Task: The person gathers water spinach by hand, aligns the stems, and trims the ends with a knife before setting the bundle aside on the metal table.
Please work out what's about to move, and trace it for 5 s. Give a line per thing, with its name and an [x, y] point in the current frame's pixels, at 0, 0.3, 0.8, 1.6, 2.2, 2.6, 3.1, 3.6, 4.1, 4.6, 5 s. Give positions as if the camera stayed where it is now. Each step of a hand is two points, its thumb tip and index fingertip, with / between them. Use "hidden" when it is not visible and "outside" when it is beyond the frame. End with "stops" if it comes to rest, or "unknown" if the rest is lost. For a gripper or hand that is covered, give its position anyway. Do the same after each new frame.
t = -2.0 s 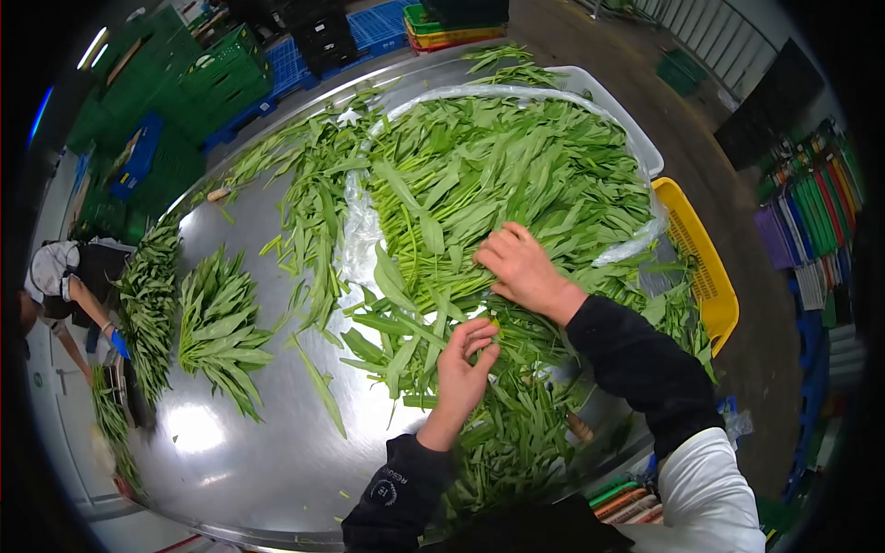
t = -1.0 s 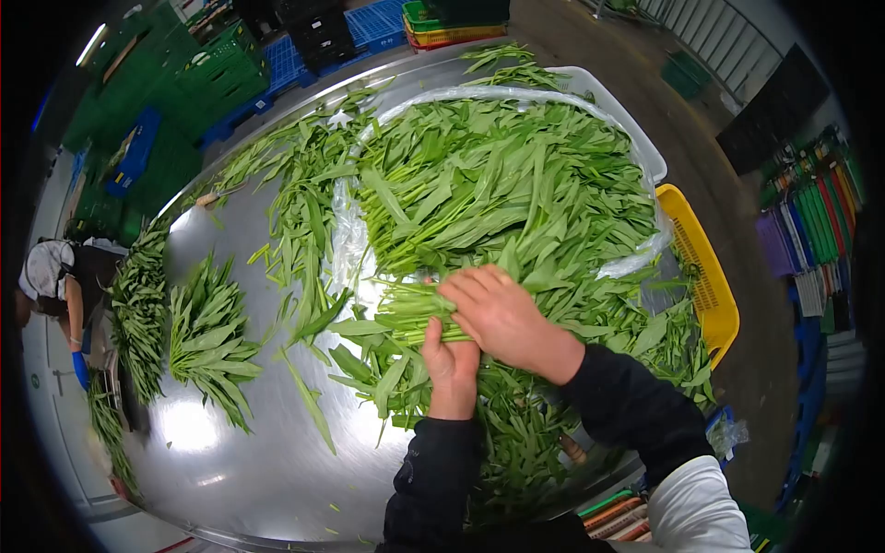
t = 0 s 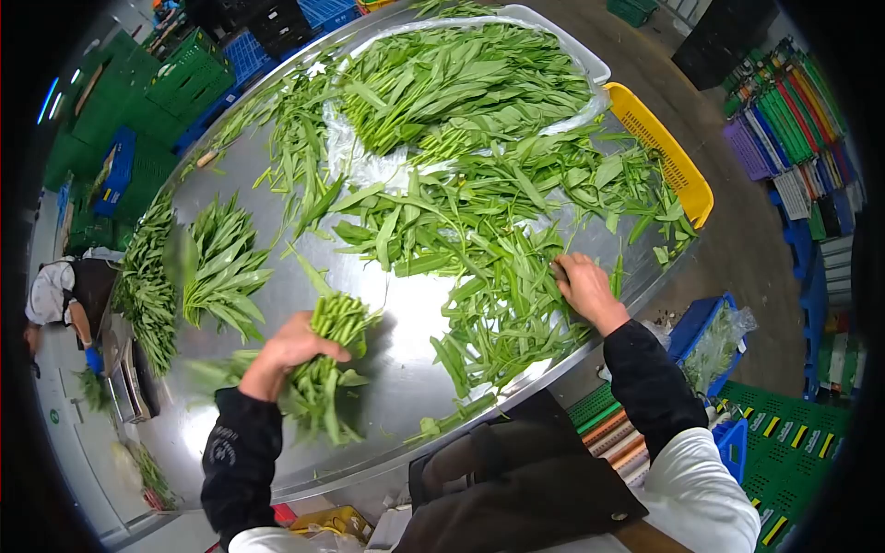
bunch of water spinach: [318, 366] [294, 383] [241, 460] [224, 472] [248, 437] [343, 365] [333, 351] [332, 353] [332, 356] [328, 364] [320, 361]
curved knife with wooden handle: [556, 267] [576, 254] [525, 269] [444, 293] [486, 287] [511, 283] [436, 318] [389, 302] [486, 345] [510, 293] [510, 293]
pile of loose spinach leaves: [505, 263] [505, 263] [505, 263] [511, 263] [559, 248] [583, 218] stops
left hand: [345, 358]/[342, 332] [286, 381]/[284, 328] [179, 480]/[164, 423] [168, 483]/[153, 434] [210, 434]/[212, 402] [372, 346]/[362, 320] [397, 339]/[350, 301] [386, 319]/[350, 298] [386, 320]/[346, 298] [247, 343]/[247, 333] [327, 362]/[299, 343]
right hand: [563, 279]/[565, 261] [585, 296]/[589, 279] [343, 348]/[336, 342] [444, 323]/[449, 312] [486, 327]/[478, 310] [520, 298]/[516, 286] [441, 333]/[444, 316] [392, 319]/[406, 315] [480, 364]/[490, 354] [426, 373]/[423, 361] [315, 321]/[316, 312]

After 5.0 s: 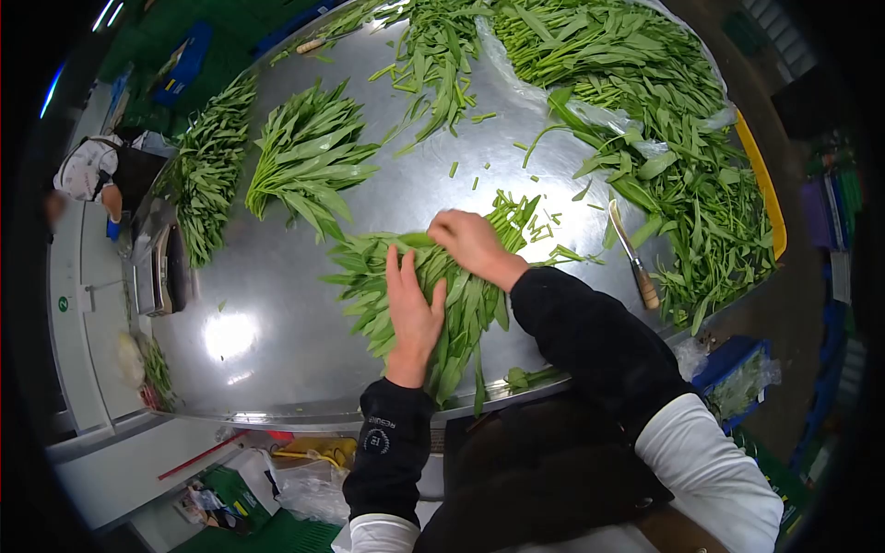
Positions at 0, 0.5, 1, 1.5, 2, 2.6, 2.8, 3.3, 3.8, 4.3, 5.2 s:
bunch of water spinach: [431, 279] [452, 281] [452, 290] [446, 296] [449, 294] [450, 290] [447, 276] [467, 248] [516, 251] [511, 294] [509, 299]
left hand: [438, 282]/[412, 253] [442, 285]/[416, 256] [393, 267]/[386, 247] [376, 284]/[374, 266] [377, 278]/[380, 267] [429, 341]/[392, 289] [454, 353]/[405, 293] [419, 306]/[380, 250] [453, 318]/[453, 253] [427, 314]/[449, 266] [439, 326]/[429, 265]
right hand: [434, 232]/[436, 223] [580, 166]/[581, 156] [477, 332]/[497, 337] [463, 342]/[489, 335] [438, 333]/[441, 328] [451, 323]/[468, 338] [437, 299]/[445, 320] [568, 351]/[560, 351] [604, 351]/[598, 345] [603, 340]/[599, 335] [614, 255]/[602, 242]

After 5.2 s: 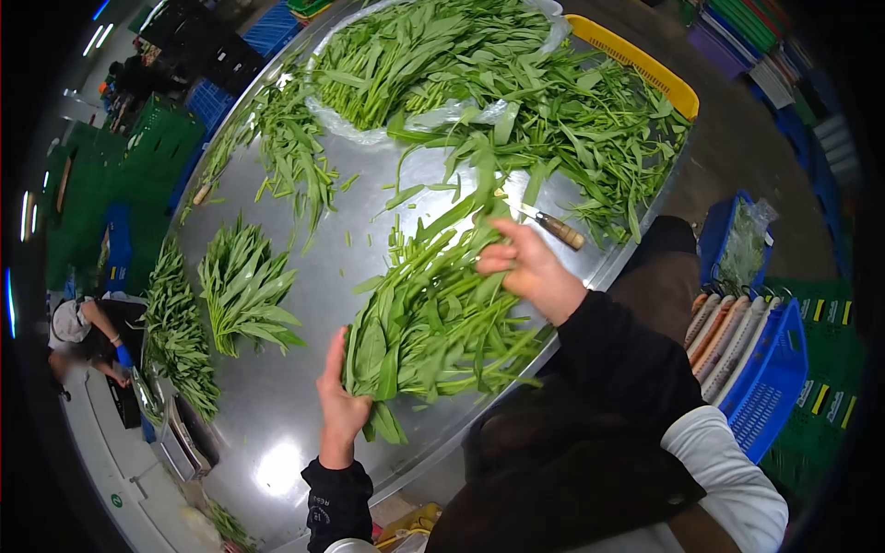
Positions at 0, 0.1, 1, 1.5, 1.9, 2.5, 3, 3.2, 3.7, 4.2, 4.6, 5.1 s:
bunch of water spinach: [422, 321] [426, 322] [398, 316] [402, 313] [413, 310] [423, 309] [448, 301] [455, 298] [442, 305] [442, 307] [452, 324] [468, 337]
left hand: [380, 372]/[343, 329] [381, 374]/[346, 332] [359, 368]/[311, 340] [360, 363]/[310, 334] [381, 362]/[341, 332] [390, 359]/[340, 327] [419, 352]/[374, 312] [422, 351]/[380, 306] [404, 362]/[364, 319] [411, 356]/[361, 315] [403, 360]/[352, 320] [415, 368]/[378, 323]
right hand: [488, 230]/[476, 225] [546, 179]/[533, 174] [522, 175]/[515, 174] [498, 193]/[498, 219] [436, 276]/[442, 260] [480, 225]/[479, 205] [438, 292]/[418, 245] [457, 275]/[443, 252] [531, 162]/[519, 161] [478, 210]/[464, 200] [502, 167]/[464, 177] [517, 174]/[511, 201]

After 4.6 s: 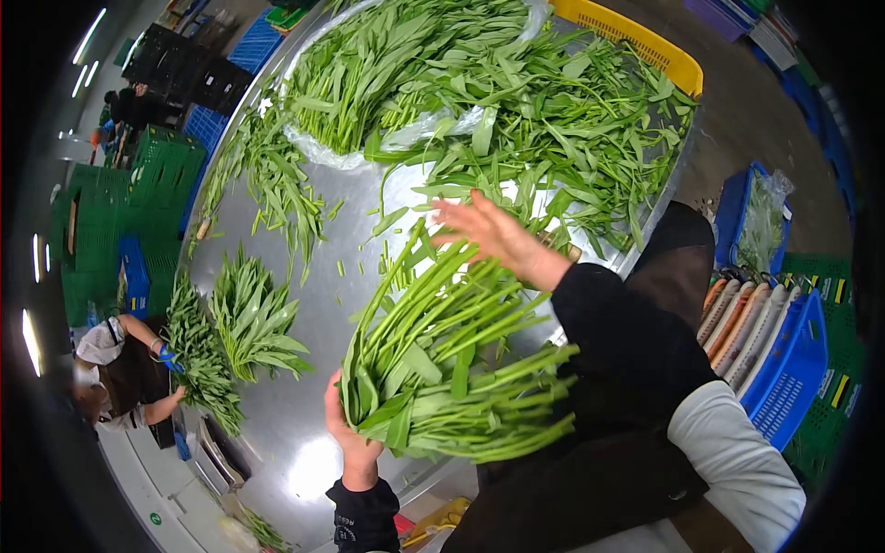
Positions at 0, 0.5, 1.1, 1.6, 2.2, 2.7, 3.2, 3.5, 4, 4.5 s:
bunch of water spinach: [436, 362] [454, 372] [436, 365] [421, 362] [412, 348] [427, 344] [402, 337] [411, 338] [416, 335] [421, 332]
left hand: [389, 400]/[338, 366] [402, 405]/[364, 366] [385, 398]/[349, 364] [372, 392]/[340, 362] [376, 392]/[329, 367] [392, 381]/[350, 350] [363, 384]/[328, 358] [376, 379]/[336, 349] unknown
right hand: [469, 199]/[436, 207] [488, 203]/[488, 228] [489, 232]/[479, 221] [503, 220]/[493, 213] [494, 247]/[489, 240] [442, 314]/[432, 297] [504, 240]/[498, 204] [436, 326]/[427, 306] [445, 318]/[439, 298] [491, 232]/[485, 244]

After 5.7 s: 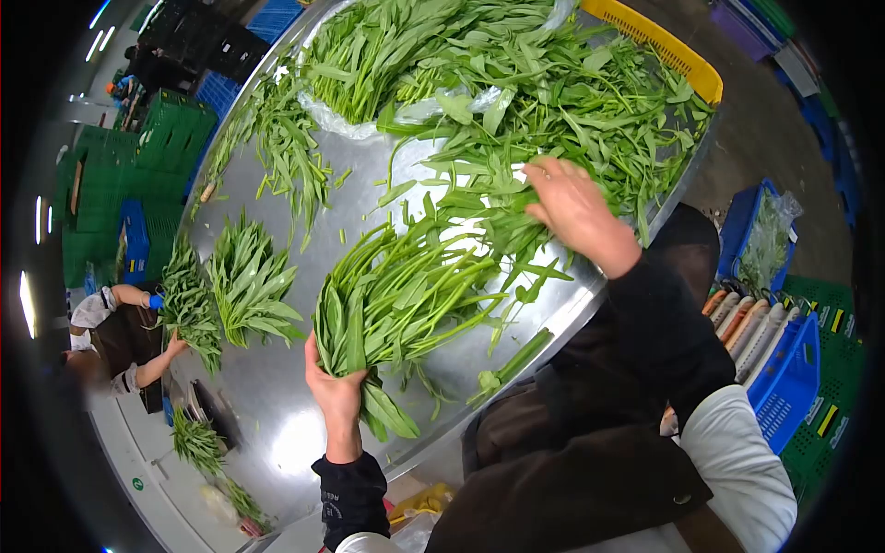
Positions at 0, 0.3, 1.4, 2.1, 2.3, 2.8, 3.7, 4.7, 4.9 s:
bunch of water spinach: [394, 304] [396, 299] [414, 293] [353, 310] [356, 301] [401, 295] [416, 288] [422, 310] [387, 304]
left hand: [365, 360]/[327, 324] [371, 354]/[331, 317] [394, 347]/[351, 305] [348, 386]/[343, 361] [356, 378]/[360, 360] [385, 381]/[380, 341] [392, 379]/[390, 348] [402, 385]/[383, 330] [366, 386]/[366, 350]
right hand: [524, 209]/[524, 185] [453, 276]/[446, 268] [490, 254]/[476, 258] [483, 271]/[473, 260] [434, 304]/[430, 267] [492, 237]/[474, 234] [456, 215]/[444, 196] [497, 198]/[488, 193] [558, 193]/[547, 160]

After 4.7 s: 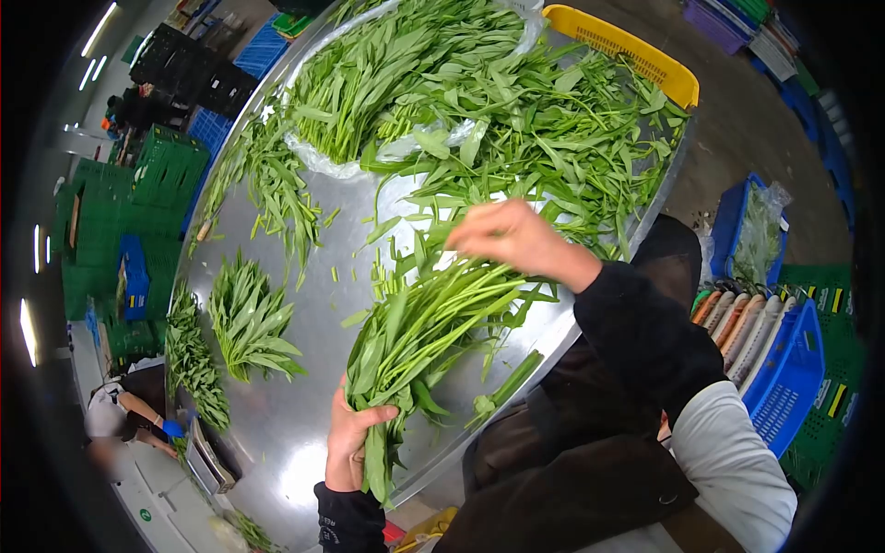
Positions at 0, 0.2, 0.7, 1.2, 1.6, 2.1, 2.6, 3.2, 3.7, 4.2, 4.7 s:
bunch of water spinach: [411, 343] [378, 338] [380, 326] [395, 328] [390, 328] [364, 329] [382, 331] [395, 335] [317, 350] [295, 348] [266, 327]
pile of loose spinach leaves: [564, 152] [564, 152] [564, 152] [564, 152] [564, 152] [564, 152] [564, 152] [564, 152] [564, 152] [528, 179] [490, 169]
left hand: [396, 413]/[375, 363] [362, 416]/[361, 383] [363, 415]/[372, 410] [376, 412]/[385, 406] [373, 412]/[389, 402] [357, 416]/[374, 400] [365, 424]/[385, 397] [383, 423]/[403, 399] [330, 422]/[340, 408] [307, 410]/[316, 392] [286, 386]/[294, 376]
right hand: [471, 234]/[462, 230] [534, 221]/[522, 189] [463, 223]/[450, 182] [444, 237]/[428, 239] [444, 215]/[429, 199] [494, 200]/[484, 199] [472, 279]/[451, 267] [455, 315]/[440, 303] [464, 277]/[448, 255] [403, 288]/[394, 284] [378, 362]/[367, 357]

